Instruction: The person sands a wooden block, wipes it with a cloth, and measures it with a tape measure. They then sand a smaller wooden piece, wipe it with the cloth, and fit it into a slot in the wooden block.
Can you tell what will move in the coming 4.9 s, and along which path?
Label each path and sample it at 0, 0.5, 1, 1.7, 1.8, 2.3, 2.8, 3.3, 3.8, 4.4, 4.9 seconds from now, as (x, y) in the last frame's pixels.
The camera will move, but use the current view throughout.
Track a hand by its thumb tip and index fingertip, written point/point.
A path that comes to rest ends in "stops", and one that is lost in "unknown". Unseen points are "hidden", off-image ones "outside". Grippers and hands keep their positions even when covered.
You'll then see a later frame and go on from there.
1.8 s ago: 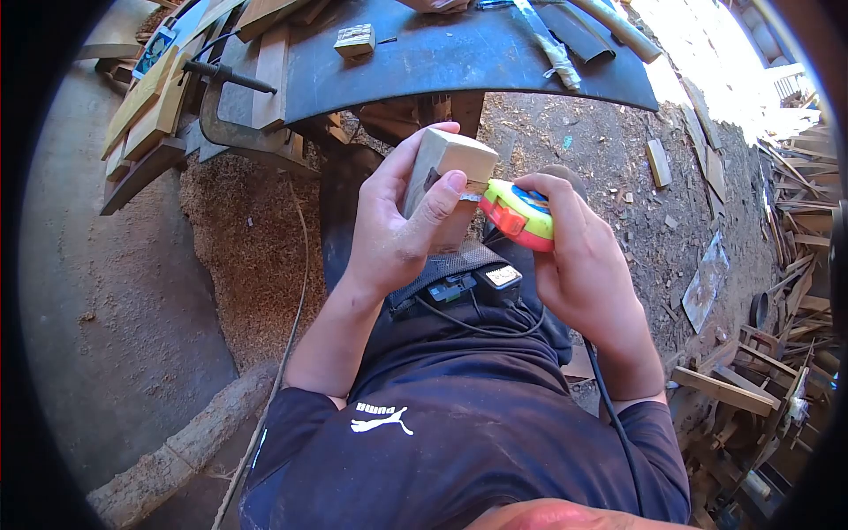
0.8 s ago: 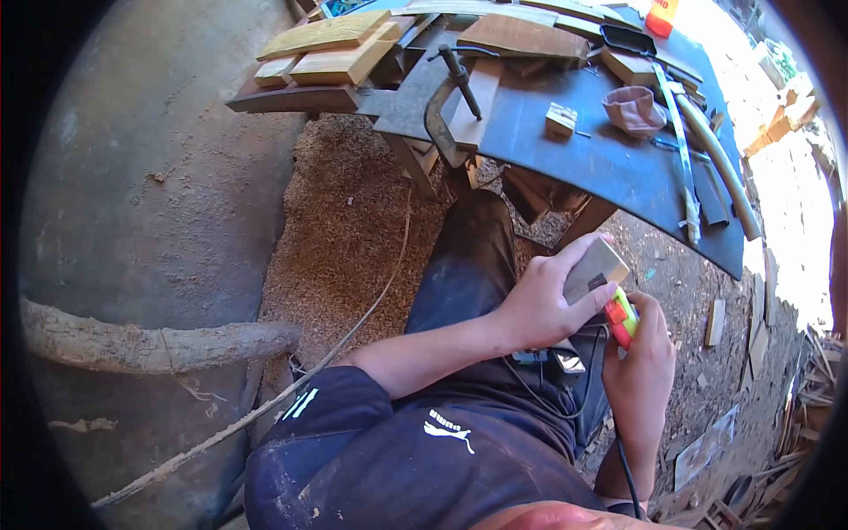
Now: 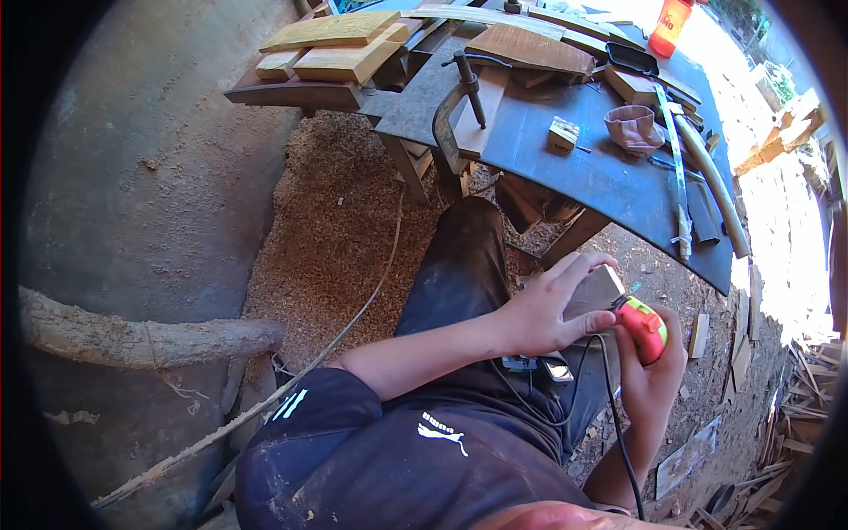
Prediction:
slotted wooden block: (594, 291) (603, 293) (585, 272) (557, 258) (557, 259) (563, 264) (565, 265) (568, 263) (567, 263) (573, 264) (598, 282)
red and yellow tape measure: (641, 329) (650, 326) (616, 327) (581, 338) (581, 337) (586, 341) (584, 345) (587, 347) (586, 344) (631, 334) (637, 322)
left hand: (613, 325)/(612, 261) (618, 324)/(622, 255) (611, 295)/(592, 240) (573, 234)/(568, 212) (572, 239)/(567, 211) (580, 249)/(576, 217) (590, 272)/(582, 235) (589, 269)/(582, 235) (592, 268)/(581, 241) (579, 256)/(581, 224) (606, 303)/(592, 258)
right hand: (622, 328)/(644, 312) (629, 322)/(645, 316) (590, 321)/(621, 316) (564, 341)/(590, 330) (565, 337)/(590, 322) (567, 339)/(592, 326) (569, 347)/(594, 336) (567, 346)/(591, 336) (565, 342)/(588, 334) (615, 330)/(627, 317) (616, 314)/(646, 312)

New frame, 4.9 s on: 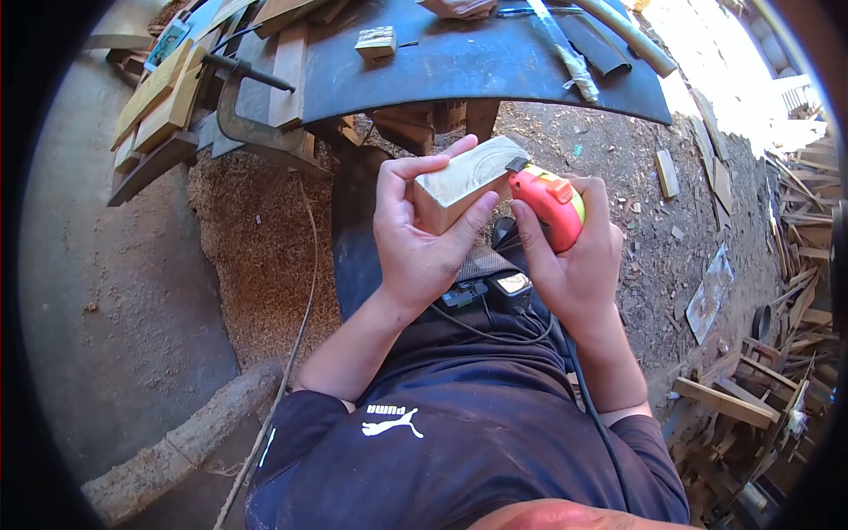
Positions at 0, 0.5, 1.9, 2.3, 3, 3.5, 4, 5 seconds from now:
slotted wooden block: (469, 182) (399, 152) (388, 184) (244, 202) (144, 90) (124, 147) (133, 127) (135, 122)
red and yellow tape measure: (550, 205) (525, 208) (554, 76) (490, 57) (488, 55) (486, 53) (480, 50) outside
left hand: (494, 200)/(445, 158) (429, 158)/(377, 141) (374, 171)/(376, 174) (232, 211)/(239, 212) (148, 82)/(138, 106) (137, 136)/(121, 170) (152, 122)/(143, 138) (390, 171)/(382, 197)
right hand: (516, 207)/(558, 188) (499, 209)/(530, 189) (551, 93)/(572, 50) (490, 74)/(495, 29) (489, 71)/(496, 29) (487, 68)/(497, 28) (483, 66)/(495, 26) outside

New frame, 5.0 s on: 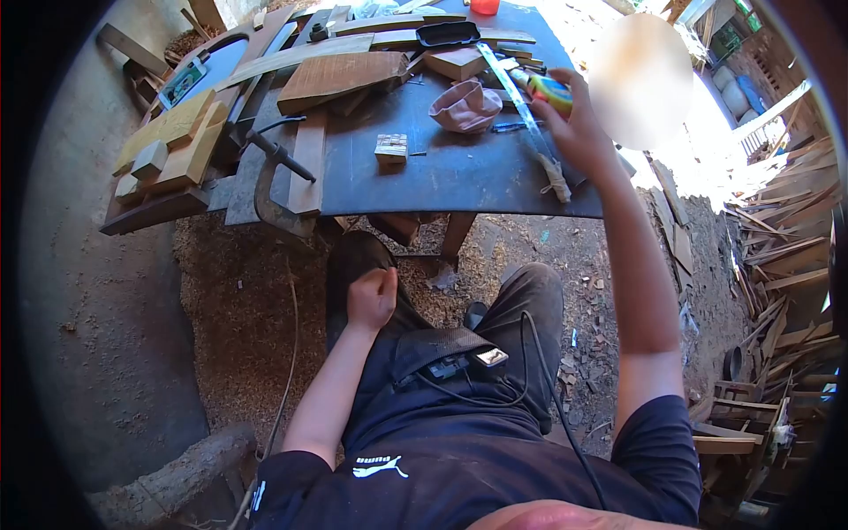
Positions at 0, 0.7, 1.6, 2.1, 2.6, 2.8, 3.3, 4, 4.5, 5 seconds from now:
red and yellow tape measure: (550, 94) (532, 46) stops
small flat wooden piece: hidden hidden (537, 58) (566, 319) (543, 335) (538, 330) (592, 289) (563, 198) (580, 187) (576, 332)
dark sandpaper sheet: (563, 159) (563, 159) (563, 159) (563, 159) (563, 159) (506, 172) (564, 210) (540, 204) (553, 208) (555, 187)
long metal blade with wrapped handle: (523, 114) (523, 114) (523, 114) (523, 114) (490, 95) (461, 94) stops
left hand: (391, 266)/(381, 288) (407, 254)/(394, 274) (403, 250)/(392, 270) (529, 270)/(526, 266) (524, 179)/(538, 160) (465, 176)/(480, 159) (536, 221)/(548, 202) (529, 218)/(542, 187) (531, 223)/(541, 188) (522, 174)/(529, 162)
right hand: (538, 103)/(554, 73) (564, 43)/(575, 37) (560, 50)/(559, 47) (573, 304)/(569, 295) (541, 330)/(544, 321) (530, 330)/(534, 318) (582, 305)/(592, 282) (545, 222)/(558, 209) (564, 209)/(571, 196) (608, 308)/(580, 318)

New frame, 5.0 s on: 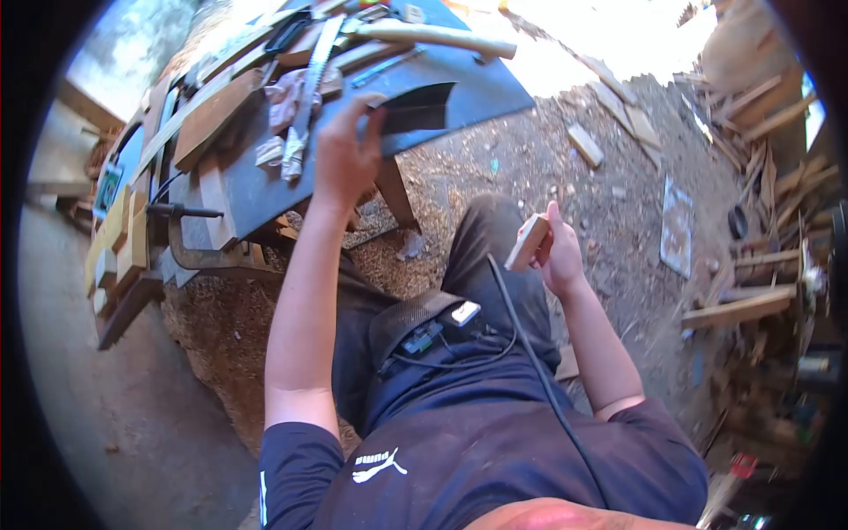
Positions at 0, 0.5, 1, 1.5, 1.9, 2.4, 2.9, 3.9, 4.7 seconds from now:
small flat wooden piece: (527, 242) (535, 268) (548, 248) (574, 241) (564, 234) (541, 205) (319, 86) (506, 86) (487, 64)
dark sandpaper sheet: (416, 109) (381, 123) (369, 96) (331, 112) (331, 96) (341, 108) (338, 132) (489, 88) (462, 82)
left hand: (380, 113)/(382, 99) (358, 100)/(356, 80) (382, 107)/(342, 78) (327, 98)/(321, 80) (353, 99)/(352, 78) (332, 119)/(347, 88) (325, 106)/(342, 90) (476, 51)/(518, 78) (451, 58)/(491, 72)
right hand: (552, 205)/(526, 227) (544, 240)/(528, 241) (566, 250)/(536, 220) (590, 237)/(559, 221) (580, 243)/(564, 218) (547, 217)/(555, 177) (334, 108)/(328, 87) (490, 100)/(508, 76) (476, 78)/(487, 62)

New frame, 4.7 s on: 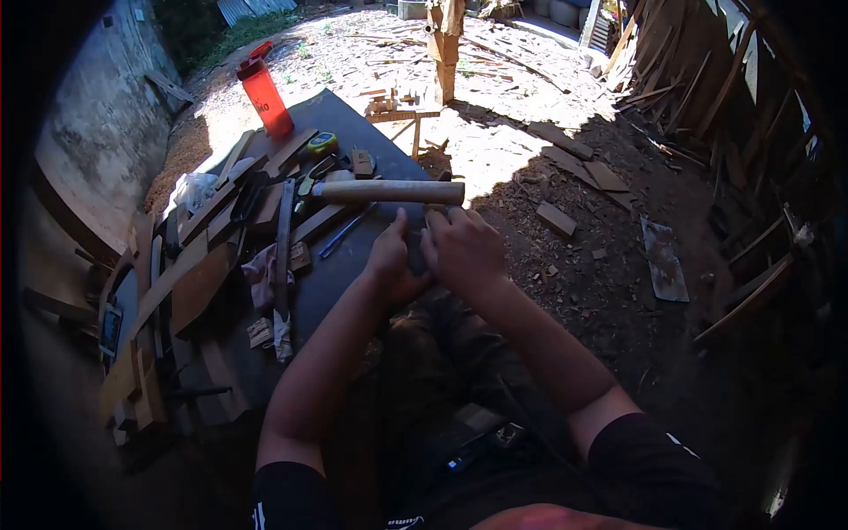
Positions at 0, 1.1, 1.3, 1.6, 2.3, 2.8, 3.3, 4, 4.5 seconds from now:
small flat wooden piece: (436, 216) (431, 231) (433, 238) (429, 232) (411, 230) (424, 234) (432, 243) (433, 214) (429, 225)
dark sandpaper sheet: (416, 241) (410, 251) (416, 239) (411, 244) (425, 224) (424, 225) (422, 238) (418, 230) (430, 235)
left hand: (402, 214)/(442, 217) (400, 213)/(448, 220) (400, 204)/(450, 212) (398, 209)/(447, 215) (396, 204)/(448, 209) (390, 202)/(444, 204) (390, 204)/(440, 202) (389, 206)/(430, 205) (397, 207)/(438, 207)
right hand: (428, 234)/(435, 213) (425, 253)/(433, 239) (428, 261)/(436, 249) (423, 249)/(432, 238) (410, 249)/(409, 234) (425, 258)/(426, 234) (434, 265)/(431, 243) (434, 231)/(433, 216) (430, 244)/(426, 220)

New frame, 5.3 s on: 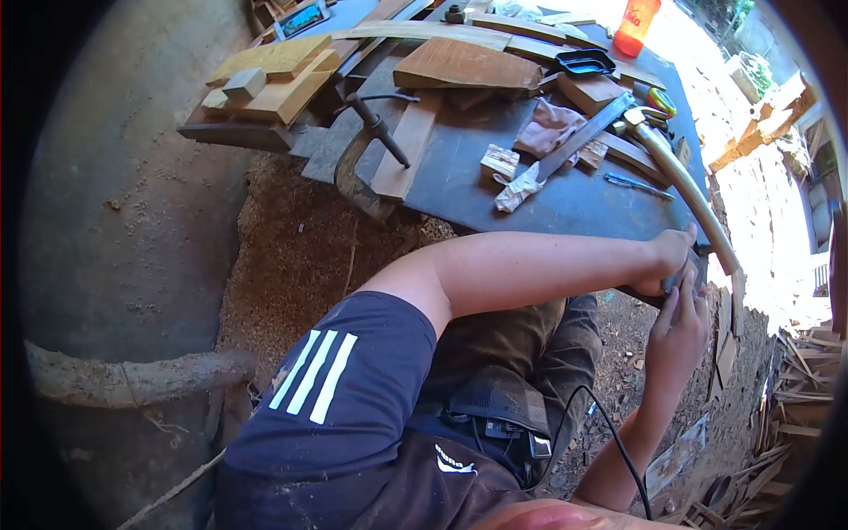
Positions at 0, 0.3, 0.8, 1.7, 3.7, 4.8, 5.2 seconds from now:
left hand: (691, 226)/(700, 270) (697, 271)/(692, 267) (698, 224)/(702, 265) (692, 218)/(711, 256) (692, 287)/(695, 273) (698, 237)/(707, 271) (700, 233)/(707, 259)
right hand: (681, 290)/(694, 262) (688, 258)/(696, 242) (686, 257)/(693, 235) (688, 248)/(700, 238) (697, 278)/(709, 258) (698, 276)/(714, 256) (700, 269)/(715, 247)

